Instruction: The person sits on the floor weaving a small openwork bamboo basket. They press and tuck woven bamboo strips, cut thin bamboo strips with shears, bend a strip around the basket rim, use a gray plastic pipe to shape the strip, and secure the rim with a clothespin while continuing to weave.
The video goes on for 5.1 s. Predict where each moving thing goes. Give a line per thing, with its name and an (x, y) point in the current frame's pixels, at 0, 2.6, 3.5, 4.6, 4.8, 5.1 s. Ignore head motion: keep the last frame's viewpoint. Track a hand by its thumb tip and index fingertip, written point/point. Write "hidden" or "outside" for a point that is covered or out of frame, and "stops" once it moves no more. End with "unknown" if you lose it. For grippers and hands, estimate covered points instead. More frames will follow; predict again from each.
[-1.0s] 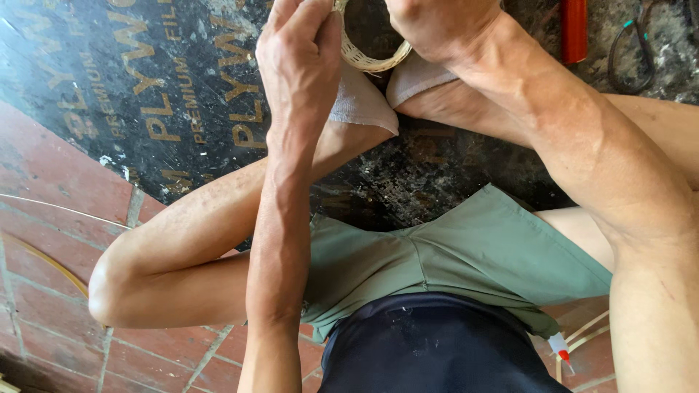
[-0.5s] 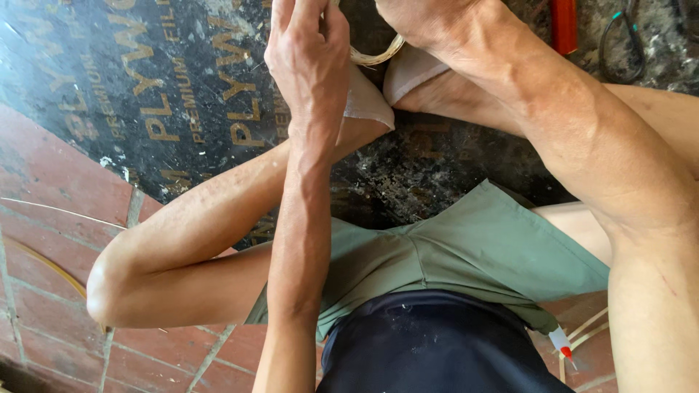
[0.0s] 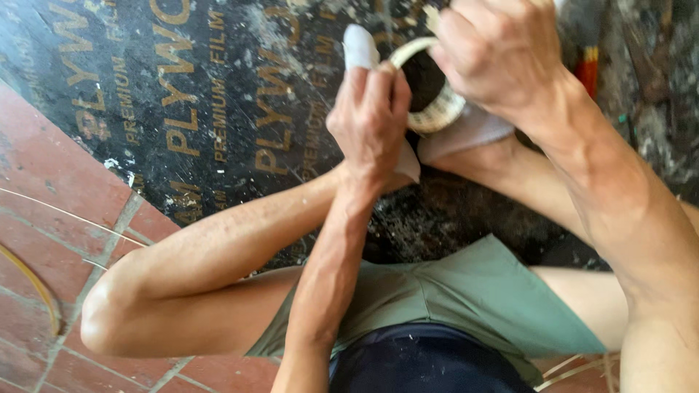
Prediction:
small woven bamboo basket: (426, 90) (412, 79) (424, 75) stops
curved bamboo rim strip: (413, 46) (416, 119) (428, 36) (450, 53) (480, 119) (476, 240)
dark metal shears: (650, 82) (650, 82) (650, 82) (686, 70) (623, 166) (502, 165)
left hand: (399, 70)/(389, 70) (372, 43)/(367, 54) (395, 42)/(390, 50) (426, 72)/(433, 77) (454, 103)/(455, 107) (468, 135)/(469, 136)
right hand: (442, 39)/(467, 46) (408, 52)/(430, 39) (437, 28)/(444, 31) (643, 114)/(685, 87) (597, 162)/(621, 120) (484, 194)/(492, 142)

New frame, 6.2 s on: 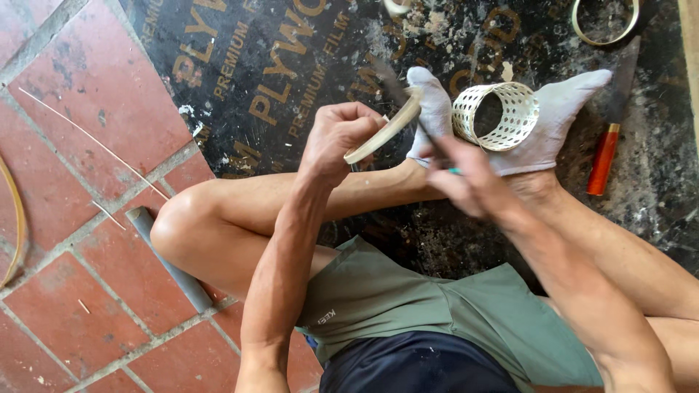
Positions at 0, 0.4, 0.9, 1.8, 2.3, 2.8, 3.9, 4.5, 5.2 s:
small woven bamboo basket: (495, 116) (495, 116) (495, 116) (495, 116) (495, 116) (495, 116) (495, 116) (491, 120) (521, 109)
curved bamboo rim strip: (388, 131) (495, 153) (633, 185) (581, 143) (569, 102) (574, 93) (654, 126) (630, 144) (652, 174)
dark metal shears: (428, 136) (689, 173) (678, 202) stops
left hand: (381, 123)/(382, 128) (408, 101)/(405, 100) (483, 122)/(481, 105) (482, 211)/(495, 200) (469, 180)/(490, 162) (469, 178)/(487, 152) (467, 135)/(475, 103) (483, 88)/(485, 77) (445, 142)/(447, 121)
right hand: (436, 175)/(427, 157) (660, 188)/(698, 166) (607, 156)/(593, 133) (495, 213)/(511, 202) (489, 179)/(508, 163) (504, 160)/(513, 152) (568, 149)/(564, 142) (552, 143)/(555, 144) (524, 142)/(527, 144)

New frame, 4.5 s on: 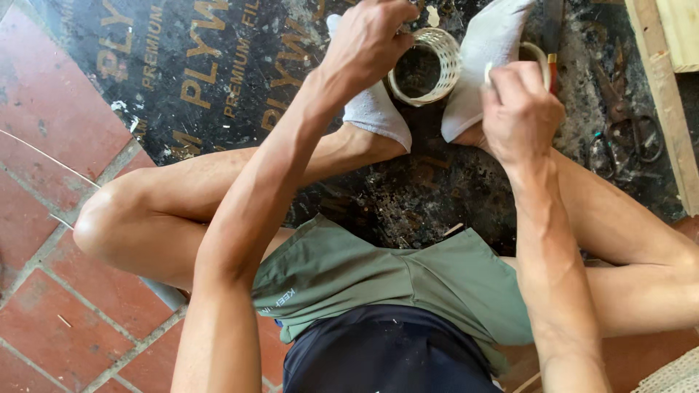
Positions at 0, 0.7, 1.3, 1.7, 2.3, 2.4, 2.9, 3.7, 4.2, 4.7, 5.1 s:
small woven bamboo basket: (425, 67) (447, 47) (455, 77) (412, 69) (427, 80) (428, 83) (427, 87) (429, 86) (426, 86) stops
left hand: (407, 32)/(407, 21) (379, 95)/(378, 74) (415, 126)/(412, 95) (394, 125)/(404, 94) (428, 129)/(438, 111) (419, 105)/(427, 86) (417, 54)/(415, 32) (422, 38)/(431, 20) (410, 40)/(412, 17) (410, 40)/(414, 22) (402, 125)/(403, 97)
right hand: (489, 81)/(492, 80) (455, 81)/(459, 83) (479, 103)/(489, 114) (501, 105)/(505, 99) (452, 65)/(455, 54) (451, 62)/(454, 54) (442, 45)/(450, 44) (450, 31)/(453, 34) (440, 37)/(443, 39) (445, 62)/(445, 55) (470, 90)/(471, 87)

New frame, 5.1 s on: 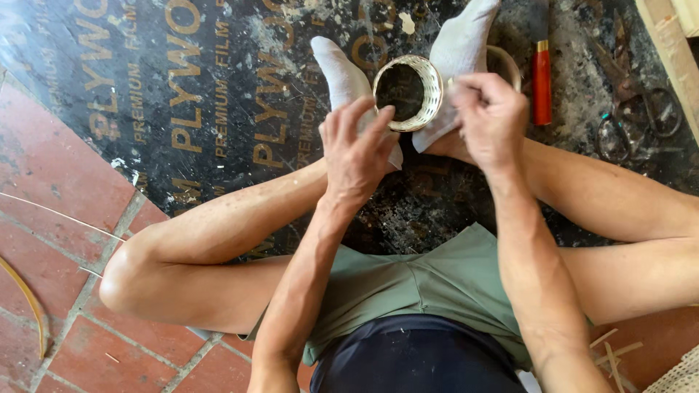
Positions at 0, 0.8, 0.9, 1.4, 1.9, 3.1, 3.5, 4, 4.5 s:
left hand: (391, 133)/(387, 107) (403, 134)/(406, 115) (407, 135)/(403, 119) (406, 141)/(392, 128) (407, 126)/(402, 121) (416, 129)/(419, 117) (381, 92)/(371, 71) (380, 87)/(379, 84) (377, 86)/(375, 85)
right hand: (457, 86)/(458, 81) (426, 122)/(420, 103) (425, 128)/(423, 104) (433, 130)/(449, 114) (431, 115)/(445, 111) (412, 51)/(415, 45) (456, 79)/(453, 75) (446, 78)/(442, 78) (464, 117)/(468, 111)

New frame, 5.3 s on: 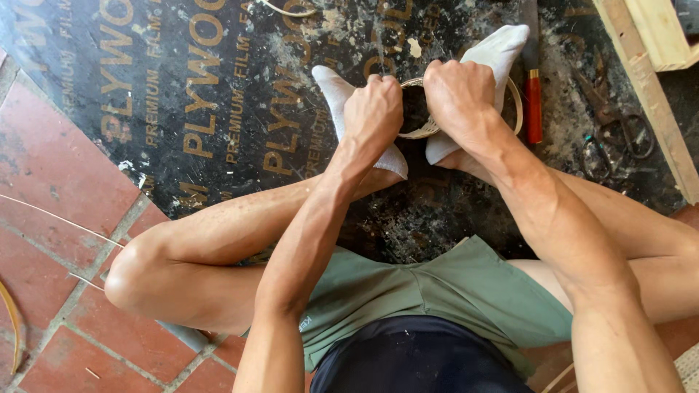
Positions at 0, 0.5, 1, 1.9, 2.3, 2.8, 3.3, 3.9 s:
curved bamboo rim strip: (518, 107) (518, 107) (518, 107) (518, 107) (540, 105) (551, 129) (443, 176) (494, 183)
left hand: (390, 93)/(388, 91) (390, 102)/(376, 94) (392, 118)/(387, 116) (399, 137)/(393, 128) (364, 126)/(362, 118) (373, 125)/(378, 113) (386, 135)/(383, 114) (400, 131)/(375, 106)
right hand: (441, 77)/(441, 75) (451, 90)/(458, 78) (444, 113)/(444, 108) (488, 128)/(498, 119) (541, 118)/(550, 114) (592, 124)/(620, 98) (471, 133)/(473, 116) (484, 120)/(492, 118)

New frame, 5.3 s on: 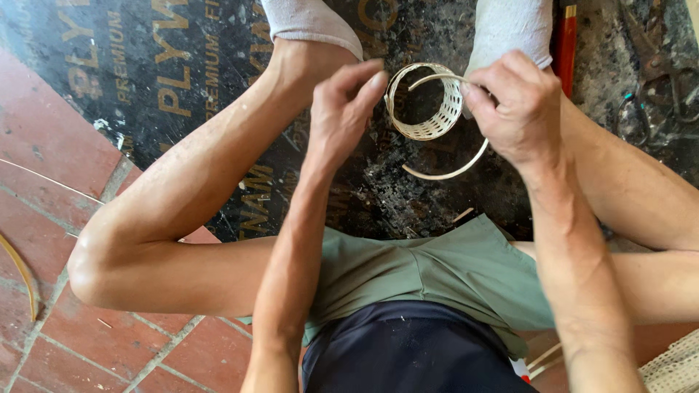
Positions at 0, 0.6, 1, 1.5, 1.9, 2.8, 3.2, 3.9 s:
small woven bamboo basket: (424, 102) (424, 102) (424, 102) (413, 105) (410, 106) (415, 111) (413, 113) (415, 130)
curved bamboo rim strip: (478, 155) (469, 157) (500, 148) (472, 201) (471, 163) (457, 149) (439, 147) (433, 170)
left hand: (383, 81)/(379, 66) (395, 69)/(394, 60) (409, 146)/(384, 127) (379, 121)/(377, 110) (382, 121)/(376, 102) (389, 120)/(387, 102) (393, 110)/(385, 99) (381, 119)/(384, 109)
right hand: (467, 84)/(473, 88) (472, 88)/(477, 93) (488, 101)/(491, 96) (461, 145)/(466, 145) (440, 88)/(451, 98) (419, 83)/(430, 84) (421, 83)/(432, 86) unknown

